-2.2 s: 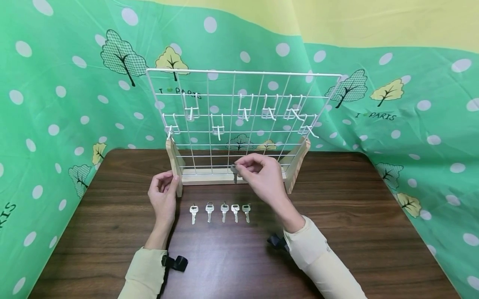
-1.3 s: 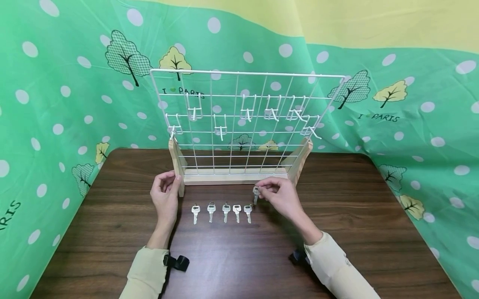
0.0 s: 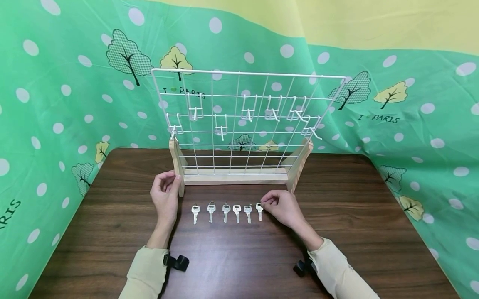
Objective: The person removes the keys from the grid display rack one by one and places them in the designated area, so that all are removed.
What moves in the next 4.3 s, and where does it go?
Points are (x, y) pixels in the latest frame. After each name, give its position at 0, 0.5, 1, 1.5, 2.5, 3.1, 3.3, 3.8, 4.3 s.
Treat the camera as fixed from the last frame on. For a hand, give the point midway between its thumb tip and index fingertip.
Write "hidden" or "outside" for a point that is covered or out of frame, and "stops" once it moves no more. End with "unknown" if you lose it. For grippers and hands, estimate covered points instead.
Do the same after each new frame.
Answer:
right hand: (270, 205) (271, 205) (270, 204) (267, 199) (236, 183) (214, 171) (205, 167) (191, 152) (182, 142)

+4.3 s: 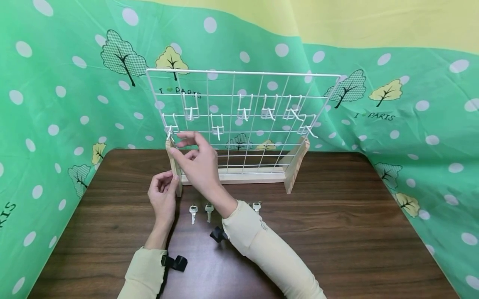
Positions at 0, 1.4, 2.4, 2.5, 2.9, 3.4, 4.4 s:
silver key: hidden (169, 148) (191, 158) (195, 160) (209, 169) (226, 184) (270, 201)
right hand: (179, 142) (177, 142) (198, 150) (203, 151) (217, 161) (235, 178) (280, 194)

